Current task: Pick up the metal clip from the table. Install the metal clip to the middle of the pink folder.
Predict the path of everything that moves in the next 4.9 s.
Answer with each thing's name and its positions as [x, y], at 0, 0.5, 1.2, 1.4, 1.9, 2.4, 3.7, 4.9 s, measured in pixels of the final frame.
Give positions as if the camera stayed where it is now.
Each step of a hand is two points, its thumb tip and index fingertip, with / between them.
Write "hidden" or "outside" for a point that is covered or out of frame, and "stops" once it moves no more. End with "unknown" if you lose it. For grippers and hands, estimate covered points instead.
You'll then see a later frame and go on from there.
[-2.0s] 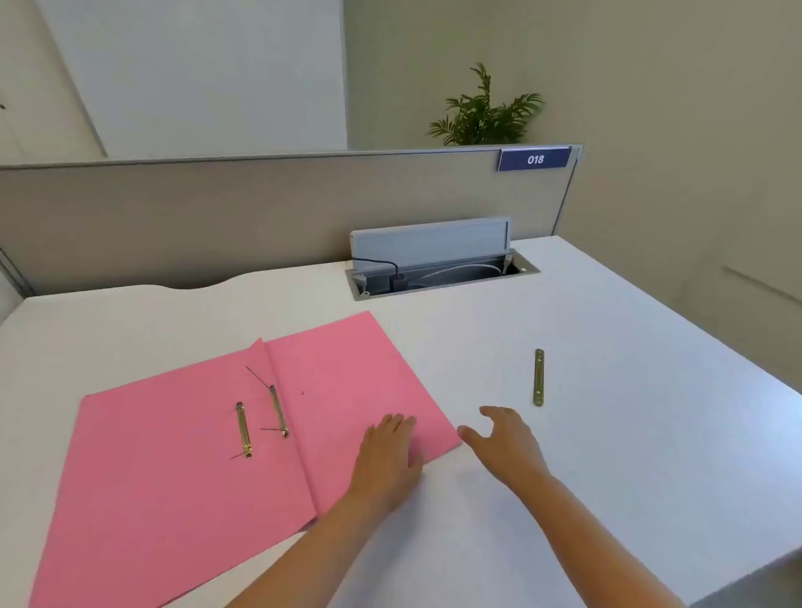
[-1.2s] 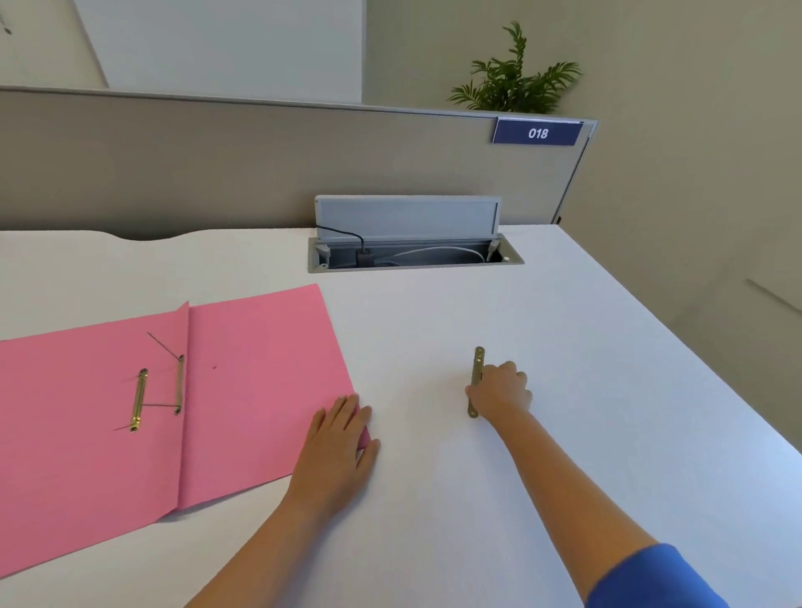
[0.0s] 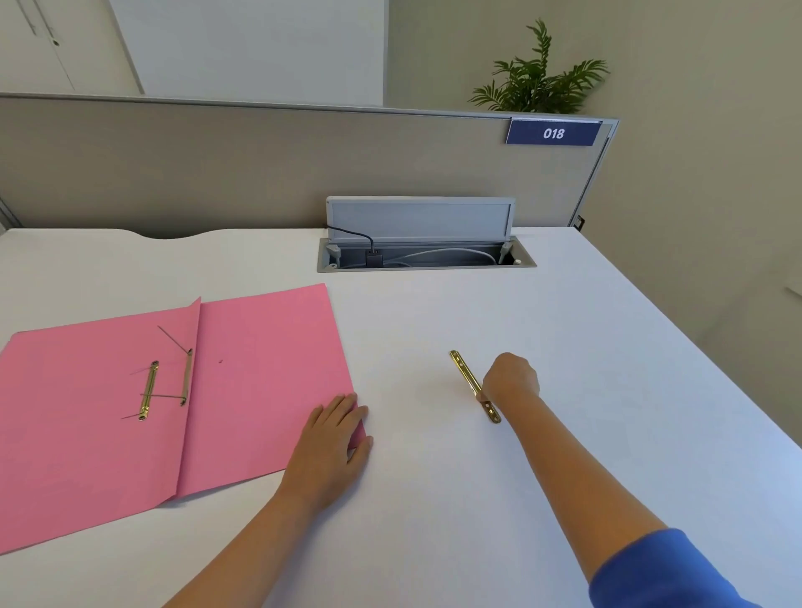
gold metal clip bar: [475, 386] [477, 386] [443, 399] [434, 408] [435, 404] [354, 383] [293, 409] [284, 424]
pink folder: [169, 399] [169, 399] [169, 399] [169, 399] [169, 399] [169, 399] [183, 417] [199, 498]
left hand: [369, 435]/[367, 403] [369, 436]/[366, 403] [368, 435]/[366, 408] [367, 437]/[365, 408] [368, 439]/[366, 408] [328, 416]/[327, 392] [201, 420]/[183, 377] [284, 410]/[295, 399]
right hand: [487, 400]/[494, 390] [483, 400]/[490, 396] [477, 428]/[475, 426] [472, 436]/[469, 433] [461, 435]/[461, 423] [370, 423]/[366, 415] [324, 422]/[330, 423] [298, 453]/[290, 459]

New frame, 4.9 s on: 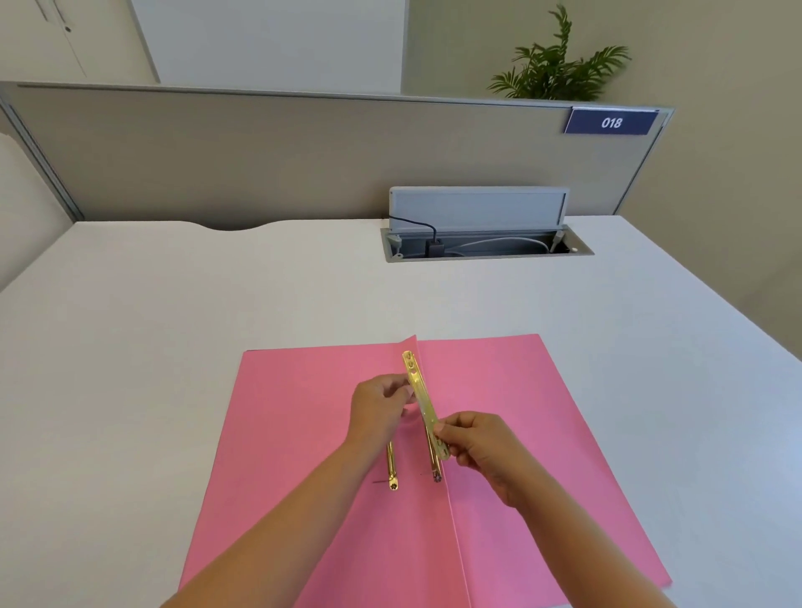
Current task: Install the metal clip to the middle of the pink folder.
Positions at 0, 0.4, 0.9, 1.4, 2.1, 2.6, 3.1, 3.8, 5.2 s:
gold metal clip bar: [425, 404] [426, 410] [426, 415] [424, 415] [422, 415] [418, 416] [419, 419] [425, 430] [433, 444]
left hand: [407, 391]/[413, 382] [409, 395]/[419, 388] [412, 401]/[430, 391] [419, 397]/[428, 395] [416, 399]/[426, 394] [413, 400]/[425, 397] [415, 403]/[425, 398] [422, 412]/[430, 405] [432, 441]/[439, 435]
right hand: [433, 430]/[430, 436] [433, 435]/[431, 441] [434, 440]/[431, 446] [430, 438]/[429, 446] [430, 466]/[419, 469] [429, 450]/[423, 466] [428, 451]/[422, 469] [429, 434]/[431, 450] [427, 444]/[453, 464]

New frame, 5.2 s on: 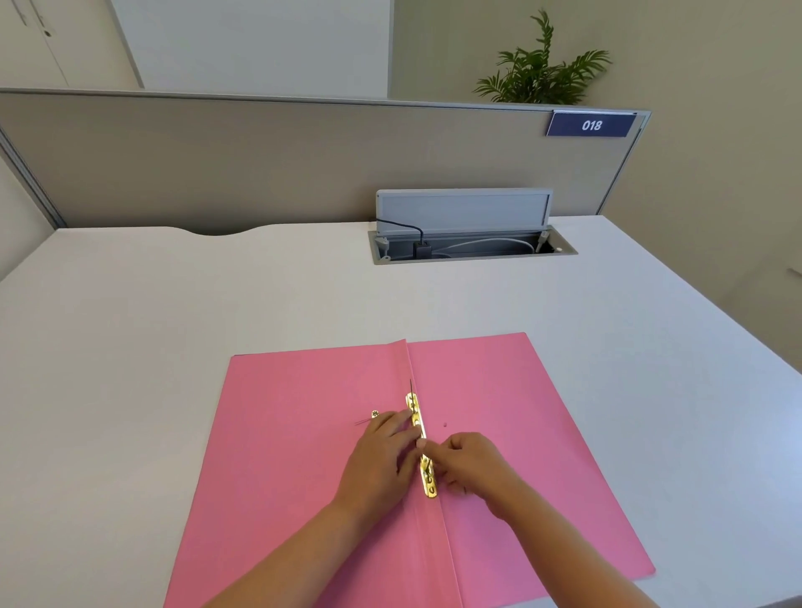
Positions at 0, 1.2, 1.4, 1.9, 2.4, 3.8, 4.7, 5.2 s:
left hand: [420, 442]/[426, 435] [419, 445]/[419, 428] [419, 445]/[423, 423] [419, 446]/[422, 419] [419, 447]/[424, 417] [426, 459]/[419, 429] stops
right hand: [415, 444]/[440, 463] [463, 488]/[433, 466] [448, 489]/[431, 483] [446, 607]/[432, 558] [442, 507]/[437, 513] [415, 391]/[413, 393] [398, 381]/[397, 380] [411, 383]/[410, 377]

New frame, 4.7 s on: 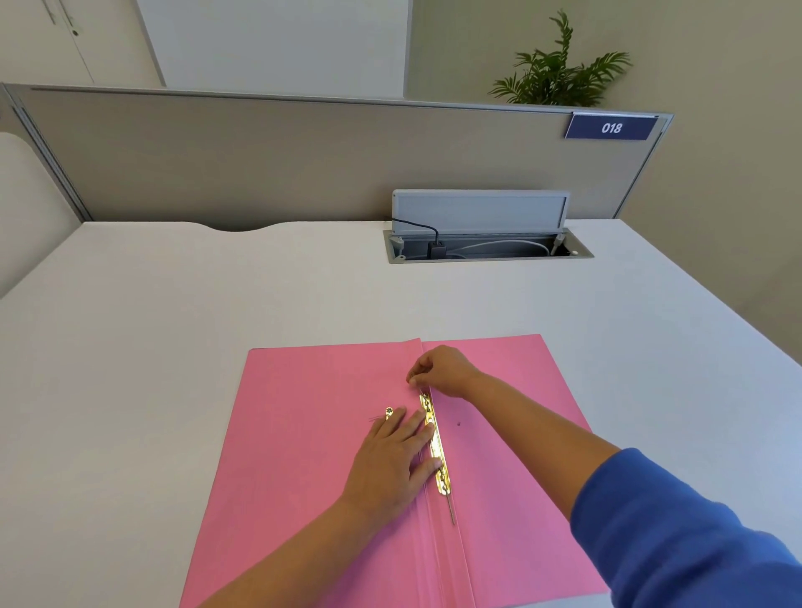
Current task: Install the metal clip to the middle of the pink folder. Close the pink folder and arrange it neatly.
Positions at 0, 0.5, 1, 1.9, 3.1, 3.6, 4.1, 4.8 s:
gold metal clip bar: [435, 443] [434, 443] [433, 440] [397, 382] hidden hidden hidden hidden
pink folder: [426, 486] [426, 486] [426, 486] [384, 405] [476, 389] [468, 389] [433, 347] [389, 321]
left hand: [441, 457]/[433, 419] [441, 457]/[432, 421] [434, 451]/[430, 419] [233, 391]/[196, 395] [396, 362]/[394, 376] [401, 411]/[406, 404] [371, 374]/[371, 353] [324, 344]/[327, 341]
right hand: [412, 379]/[411, 378] [425, 381]/[423, 375] [476, 504]/[483, 421] [434, 453]/[444, 375] [564, 356]/[540, 380] [549, 409]/[549, 418] [525, 397]/[512, 402] [470, 343]/[469, 344]

